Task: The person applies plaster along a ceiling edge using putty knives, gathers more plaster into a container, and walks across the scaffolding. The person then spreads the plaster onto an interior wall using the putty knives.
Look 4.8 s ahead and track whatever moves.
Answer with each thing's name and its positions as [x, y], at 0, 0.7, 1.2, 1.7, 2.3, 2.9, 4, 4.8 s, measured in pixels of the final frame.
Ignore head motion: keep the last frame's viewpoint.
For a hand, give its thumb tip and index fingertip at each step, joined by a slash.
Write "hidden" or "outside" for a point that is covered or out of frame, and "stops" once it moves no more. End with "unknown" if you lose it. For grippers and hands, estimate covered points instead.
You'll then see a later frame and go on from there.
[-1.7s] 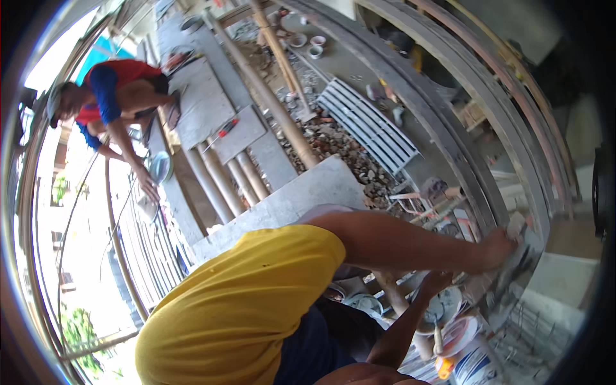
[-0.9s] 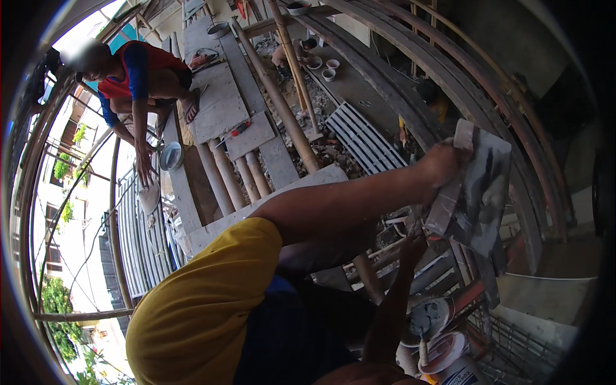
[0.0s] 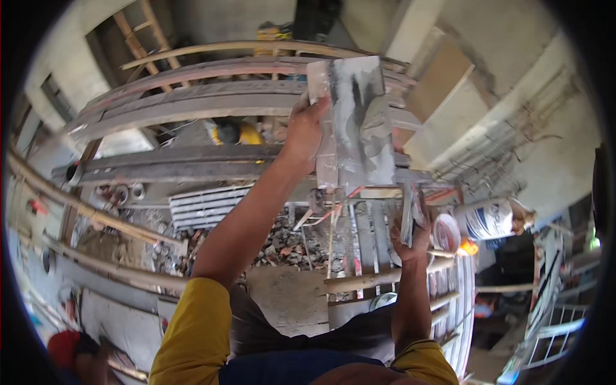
wide plastering knife with wooden grip: [350, 122] [368, 155] [372, 191] [394, 164] [419, 178] [417, 195] [421, 209] [416, 199]
smaller putty knife with dark grip: [409, 212] [445, 215] [399, 240] hidden hidden hidden hidden hidden
left hand: [328, 96]/[338, 96] [353, 113]/[369, 122] [380, 152]/[405, 156] [379, 131]/[400, 132] [398, 139]/[423, 143] [401, 153]/[425, 156] [410, 168]/[430, 171] [402, 159]/[423, 163]
right hand: [419, 212]/[407, 202] [446, 218]/[454, 197] [408, 271]/[395, 234] unknown

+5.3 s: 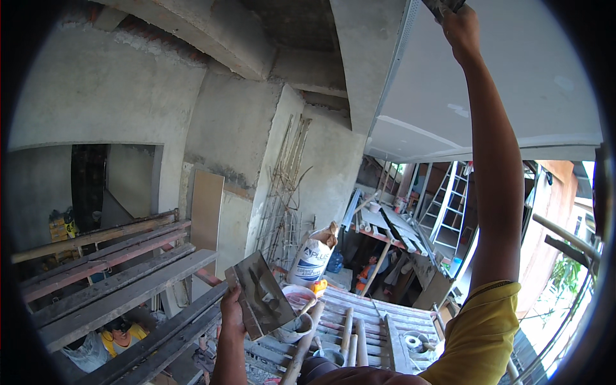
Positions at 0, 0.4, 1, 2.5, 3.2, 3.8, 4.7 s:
wide plastering knife with wooden grip: [260, 294] [263, 295] [263, 294] [270, 296] [270, 295] [279, 298] [273, 296]
smaller putty knife with dark grip: [441, 7] [432, 7] [417, 8] hidden outside [394, 97] [315, 272]
left hand: [236, 284]/[247, 277] [238, 284]/[248, 277] [240, 284]/[250, 276] [246, 284]/[256, 277] [245, 283]/[258, 276] [255, 285]/[264, 279] [245, 282]/[259, 274]
right hand: [449, 6]/[447, 4] outside [421, 10]/[421, 11] outside outside outside [324, 279]/[304, 271]

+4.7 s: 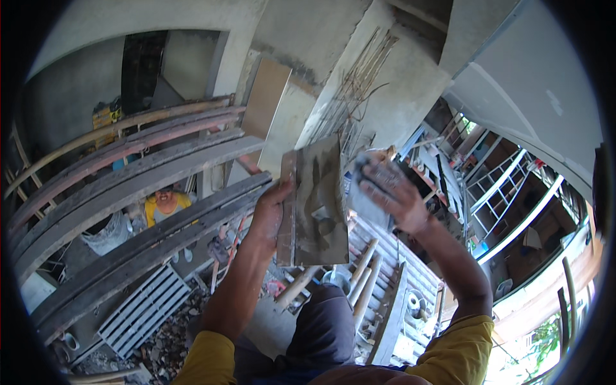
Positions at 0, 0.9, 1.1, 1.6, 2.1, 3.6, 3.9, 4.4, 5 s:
wide plastering knife with wooden grip: [314, 204] [281, 182] [285, 186] [300, 192] [297, 195] [314, 202] [308, 206] [279, 166] [316, 225]
smaller putty knife with dark grip: [372, 191] [437, 118] hidden hidden hidden hidden [387, 166] [387, 187] [362, 210]
left hand: [287, 178]/[305, 174] [253, 170]/[251, 160] [258, 170]/[255, 158] [273, 172]/[275, 164] [270, 174]/[272, 163] [282, 178]/[289, 169] [283, 183]/[305, 176] [262, 172]/[249, 159] [308, 229]/[311, 214]
right hand: [377, 203]/[359, 186] [451, 135]/[442, 115] unknown

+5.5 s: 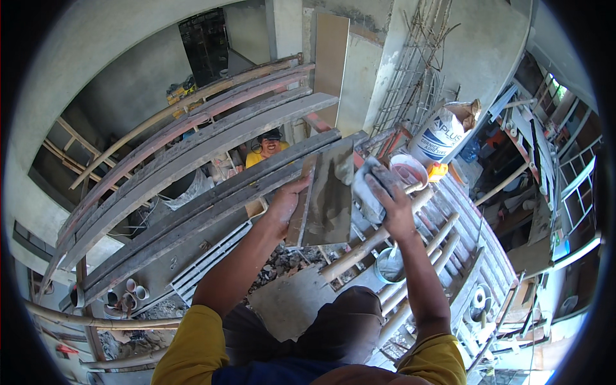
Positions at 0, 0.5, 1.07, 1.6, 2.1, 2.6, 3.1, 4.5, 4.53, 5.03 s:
wide plastering knife with wooden grip: [323, 194] [317, 185] [252, 143] [262, 145] [253, 147] [253, 149] [251, 153] [267, 162] [266, 161] [256, 155]
smaller putty knife with dark grip: [370, 190] [381, 176] hidden hidden hidden hidden hidden hidden hidden hidden
left hand: [311, 176]/[324, 177] [305, 161]/[309, 153] [218, 134]/[230, 126] [224, 134]/[239, 122] [214, 134]/[232, 120] [217, 134]/[232, 121] [211, 138]/[229, 119] [232, 140]/[246, 131] [231, 140]/[246, 131] [218, 134]/[238, 125]
right hand: [380, 202]/[369, 181] [396, 185]/[372, 167] unknown

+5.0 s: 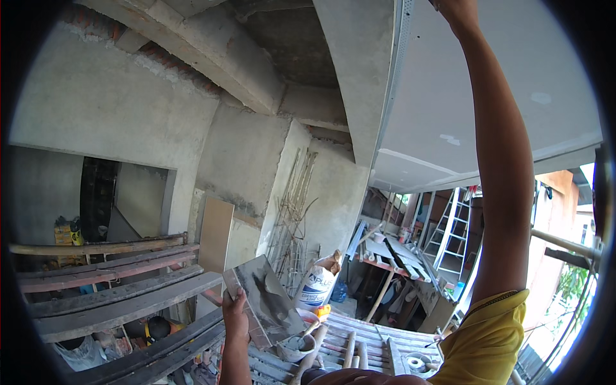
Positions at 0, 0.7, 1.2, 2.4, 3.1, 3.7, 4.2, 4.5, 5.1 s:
wide plastering knife with wooden grip: [264, 300] [262, 301] [260, 301] [261, 301] [259, 300] [259, 303] [260, 303] [258, 301] [251, 305]
smaller putty knife with dark grip: hidden [407, 2] hidden hidden hidden hidden [404, 34] [401, 65] [275, 306]
right hand: outside outside outside outside outside outside [409, 32]/[404, 14] [408, 76]/[406, 63] [288, 311]/[275, 302]

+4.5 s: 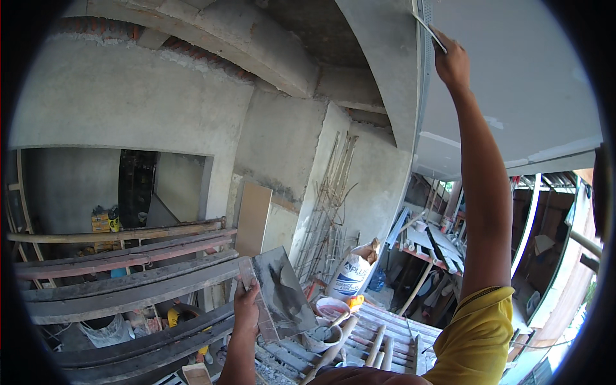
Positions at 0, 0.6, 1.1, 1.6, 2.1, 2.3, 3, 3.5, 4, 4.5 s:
wide plastering knife with wooden grip: [276, 293] [269, 296] [291, 338] [228, 338] [229, 351] [218, 342] [243, 354] [240, 362] [259, 368] [298, 373]
smaller putty knife with dark grip: [429, 33] [298, 298] [300, 322] [280, 304] [261, 335] [268, 336] [308, 328] outside [348, 373] [301, 366]
left hand: [254, 281]/[252, 274] [255, 287]/[266, 282] [283, 329]/[280, 323] [220, 335]/[210, 330] [217, 345]/[229, 345] [206, 337]/[202, 335] [230, 346]/[235, 342] [232, 351]/[235, 352] [244, 355]/[247, 355] [285, 363]/[289, 365]
right hand: [438, 44]/[435, 30] [311, 304]/[297, 294] [303, 318]/[295, 315] [283, 325]/[282, 312] [266, 341]/[260, 327] [270, 332]/[263, 325] [317, 331]/[315, 328] outside [355, 371]/[354, 374] [305, 375]/[297, 375]

